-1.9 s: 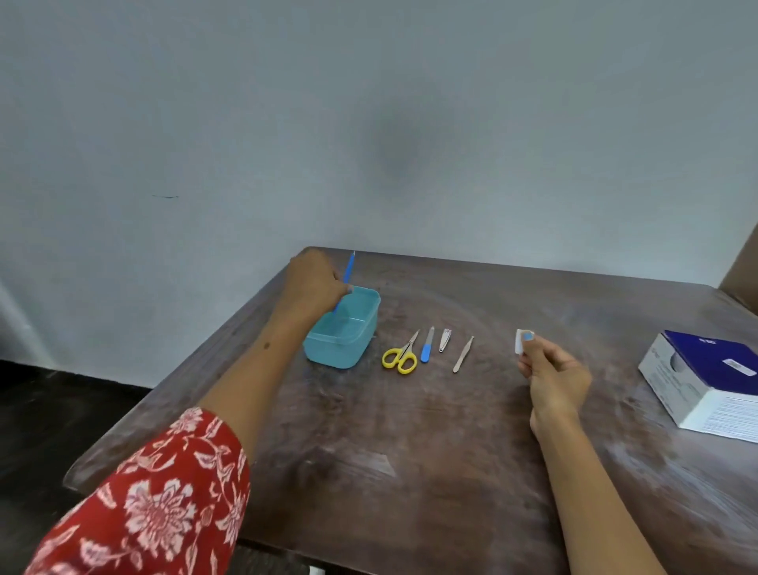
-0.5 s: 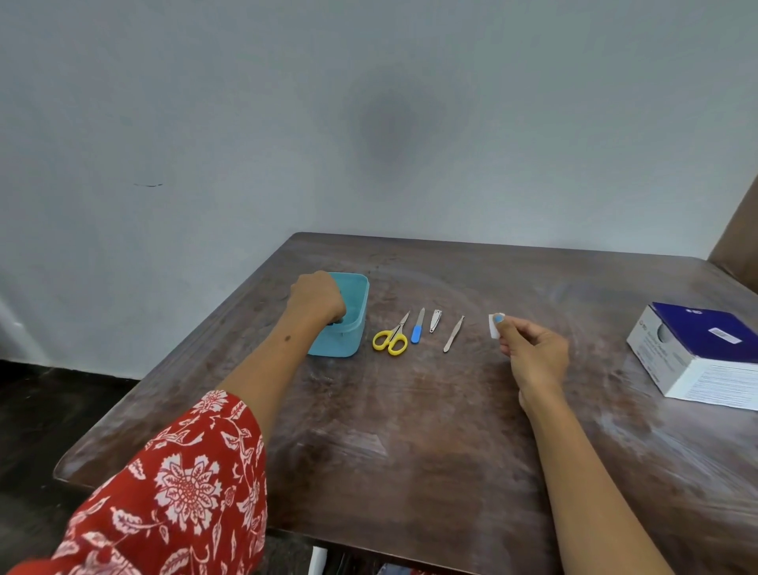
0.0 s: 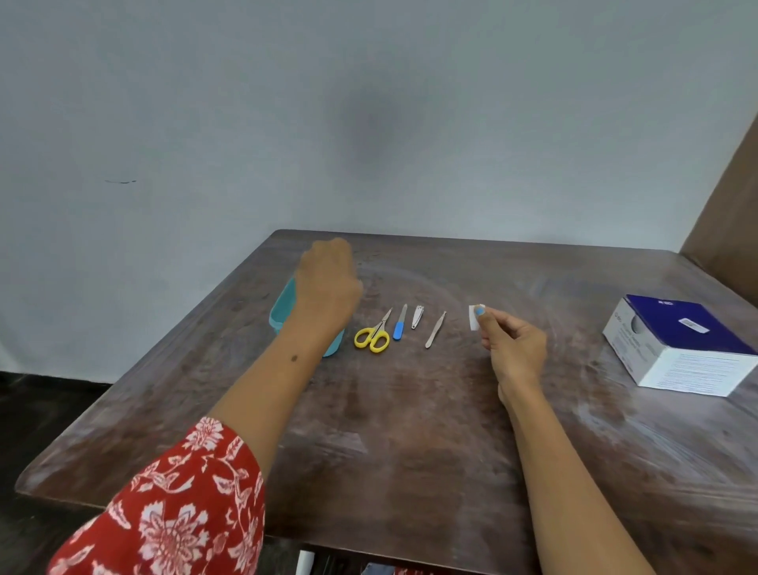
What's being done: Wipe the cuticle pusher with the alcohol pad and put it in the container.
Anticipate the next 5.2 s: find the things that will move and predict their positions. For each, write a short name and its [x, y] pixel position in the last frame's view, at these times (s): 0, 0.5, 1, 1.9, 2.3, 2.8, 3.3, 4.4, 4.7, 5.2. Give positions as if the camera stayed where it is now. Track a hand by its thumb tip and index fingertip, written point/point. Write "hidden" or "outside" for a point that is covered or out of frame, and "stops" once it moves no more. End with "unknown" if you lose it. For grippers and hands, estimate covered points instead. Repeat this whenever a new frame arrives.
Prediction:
white alcohol pad: [476, 317] [482, 312] [477, 309] [468, 307] [468, 306] [459, 314] [456, 311] [469, 307] [458, 315] [465, 309]
slim metal tweezer-like cuticle pusher: [435, 330] [435, 330] [447, 311] [473, 299] [473, 302] [467, 299] [464, 293] [473, 310] [466, 303] [469, 310]
left hand: [340, 275]/[341, 280] [434, 328]/[432, 326] [429, 319]/[431, 313] [460, 334]/[463, 328] [461, 338]/[468, 337] [458, 332]/[466, 332] [459, 332]/[465, 333] [465, 342]/[468, 342] [457, 338]/[463, 337] [458, 342]/[465, 342]
right hand: [479, 306]/[481, 305] [487, 302]/[488, 301] [480, 309]/[478, 304] [467, 308]/[474, 298] [465, 307]/[493, 289] [456, 317]/[481, 300] [455, 316]/[481, 295] [465, 311]/[499, 295] [456, 318]/[486, 296] [462, 312]/[494, 295]

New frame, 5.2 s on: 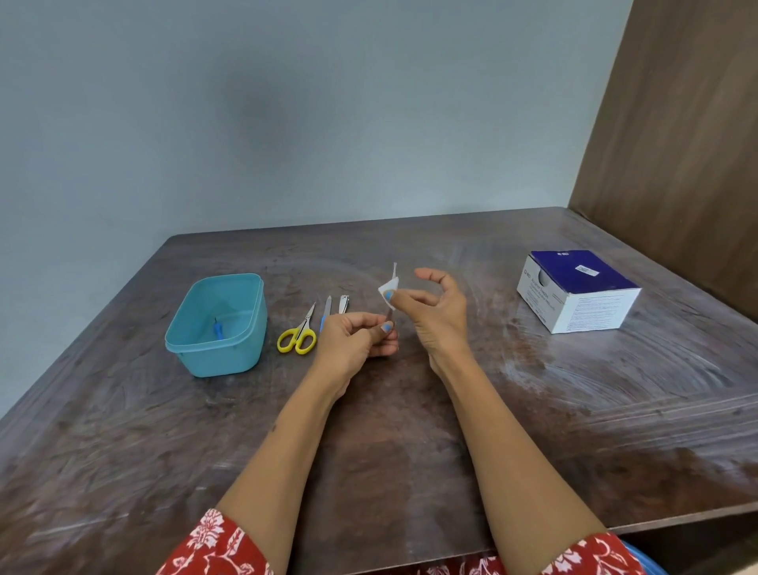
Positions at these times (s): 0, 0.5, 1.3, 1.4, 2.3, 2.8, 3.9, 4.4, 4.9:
white alcohol pad: [388, 290] [387, 294] [379, 285] [377, 289] [377, 292] [378, 296] [390, 280] [391, 276] [395, 269]
slim metal tweezer-like cuticle pusher: [392, 292] [391, 290] [380, 283] [378, 281] [380, 281] [381, 282] [392, 297] stops
right hand: [385, 295]/[414, 272] [385, 296]/[414, 271] [381, 288]/[379, 285] [379, 292]/[376, 290] [376, 293]/[378, 289] [376, 296]/[377, 292] [388, 278]/[391, 277] stops

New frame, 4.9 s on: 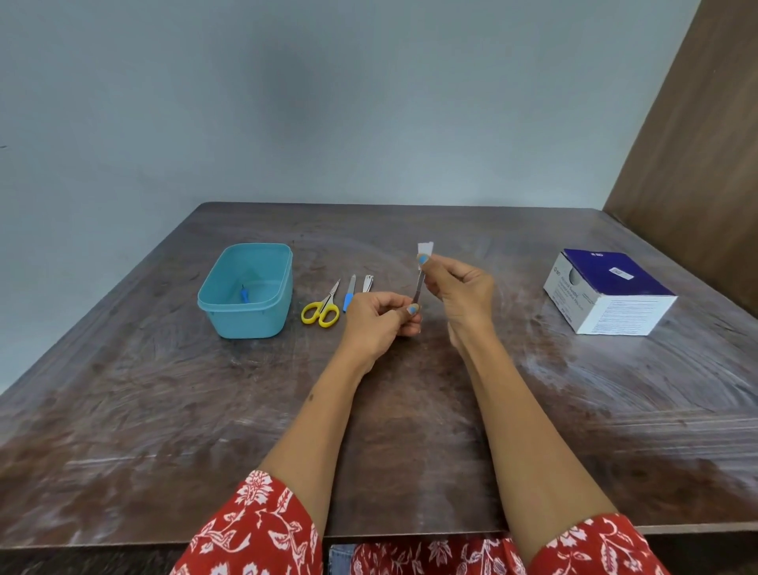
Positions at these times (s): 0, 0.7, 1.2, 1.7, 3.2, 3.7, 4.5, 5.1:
white alcohol pad: [425, 253] [409, 273] [404, 278] [401, 280] [388, 314] [395, 316] stops
slim metal tweezer-like cuticle pusher: [419, 282] [412, 264] [410, 263] [404, 261] [383, 284] stops
left hand: [410, 310]/[416, 308] [404, 302]/[410, 296] [405, 299]/[410, 296] [403, 298]/[406, 293] [384, 277]/[394, 275] [392, 285]/[397, 281] stops
right hand: [420, 259]/[423, 257] [409, 272]/[408, 269] [404, 276]/[430, 260] [402, 281]/[400, 277] [386, 314]/[386, 316] [390, 314]/[391, 317] [387, 319]/[390, 324] [389, 309]/[391, 314]

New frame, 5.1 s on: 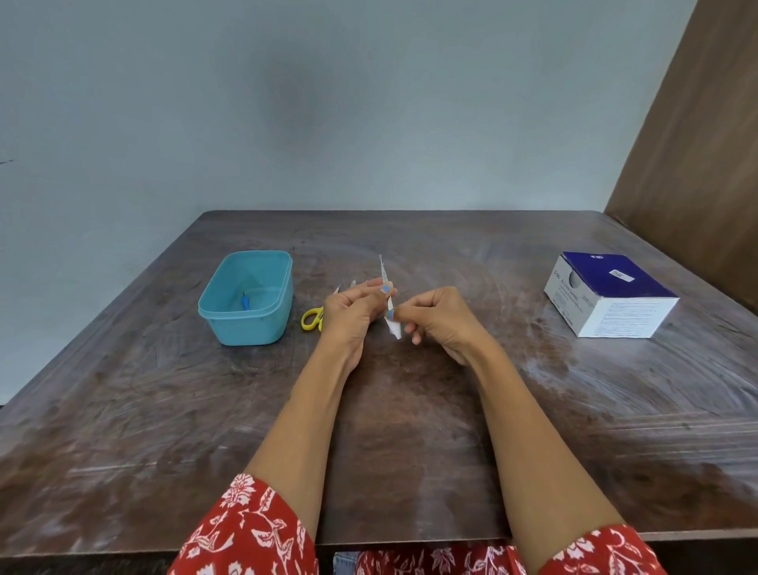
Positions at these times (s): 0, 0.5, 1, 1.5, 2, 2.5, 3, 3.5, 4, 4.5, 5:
white alcohol pad: [393, 325] [391, 320] [413, 286] [409, 279] [409, 280] [426, 263] [415, 269] [409, 274] [426, 288] [415, 295] [413, 296]
slim metal tweezer-like cuticle pusher: [386, 286] [386, 284] [390, 278] [412, 298] [407, 298] [414, 293] [406, 294] [403, 295] [388, 276] [268, 241] hidden
left hand: [390, 291]/[395, 289] [391, 291]/[394, 289] [392, 287]/[398, 288] [411, 303]/[416, 304] [407, 303]/[409, 303] [410, 303]/[411, 303] [405, 300]/[407, 303] [404, 301]/[409, 302] [389, 286]/[394, 280] [278, 236]/[268, 252] [263, 291]/[258, 290]
right hand: [388, 314]/[390, 319] [386, 311]/[388, 317] [416, 279]/[417, 282] [414, 277]/[424, 261] [410, 276]/[417, 269] [427, 269]/[439, 256] [414, 271]/[437, 252] [409, 275]/[433, 257] [426, 284]/[442, 272] [418, 291]/[428, 278] [413, 291]/[424, 278]

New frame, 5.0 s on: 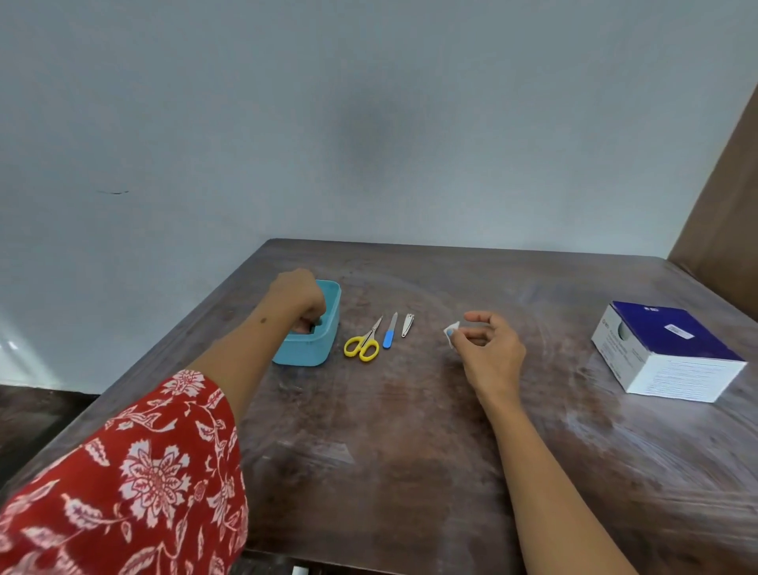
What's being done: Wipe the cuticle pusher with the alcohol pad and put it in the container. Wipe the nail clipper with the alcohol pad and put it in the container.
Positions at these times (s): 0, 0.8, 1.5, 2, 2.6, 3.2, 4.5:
white alcohol pad: [451, 333] [452, 330] [451, 327] [431, 322] [434, 316] [429, 321] [429, 320]
silver nail clipper: hidden hidden [429, 333] [413, 324] [424, 321] [429, 321] [430, 320]
left hand: [312, 317]/[308, 316] [419, 318]/[409, 312] [412, 334]/[423, 327] [405, 332]/[408, 315] [424, 338]/[423, 317] stops
right hand: [452, 329]/[463, 317] [451, 325]/[466, 315] [453, 326]/[463, 315] [436, 322]/[436, 314] [435, 316]/[440, 306] [429, 321]/[433, 314] [430, 323]/[441, 309]

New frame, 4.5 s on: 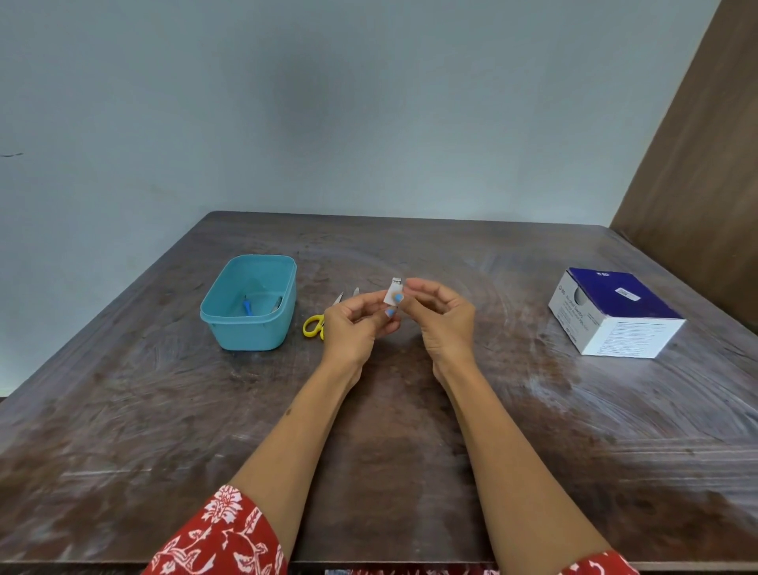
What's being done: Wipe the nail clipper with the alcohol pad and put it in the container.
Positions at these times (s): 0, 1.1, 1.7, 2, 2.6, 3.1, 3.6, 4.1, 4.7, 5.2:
white alcohol pad: [393, 294] [401, 299] [401, 300] [401, 300] [397, 303] [387, 321] [383, 327] [382, 318] [383, 321] [381, 330]
silver nail clipper: [394, 294] [402, 296] [404, 295] [404, 295] [400, 298] [391, 309] stops
left hand: [393, 314]/[392, 292] [398, 322]/[398, 309] [397, 321]/[398, 310] [396, 322]/[397, 311] [393, 301]/[396, 294] [395, 303]/[397, 297] [385, 297]/[389, 293] [389, 296]/[393, 294] [390, 299]/[394, 297] [388, 297]/[389, 292]
right hand: [395, 297]/[406, 282] [401, 300]/[427, 285] [400, 299]/[427, 281] [399, 300]/[426, 281] [393, 307]/[425, 286] [383, 317]/[409, 294] [379, 325]/[402, 299] [379, 310]/[409, 289] [379, 317]/[403, 293] [377, 327]/[401, 301]

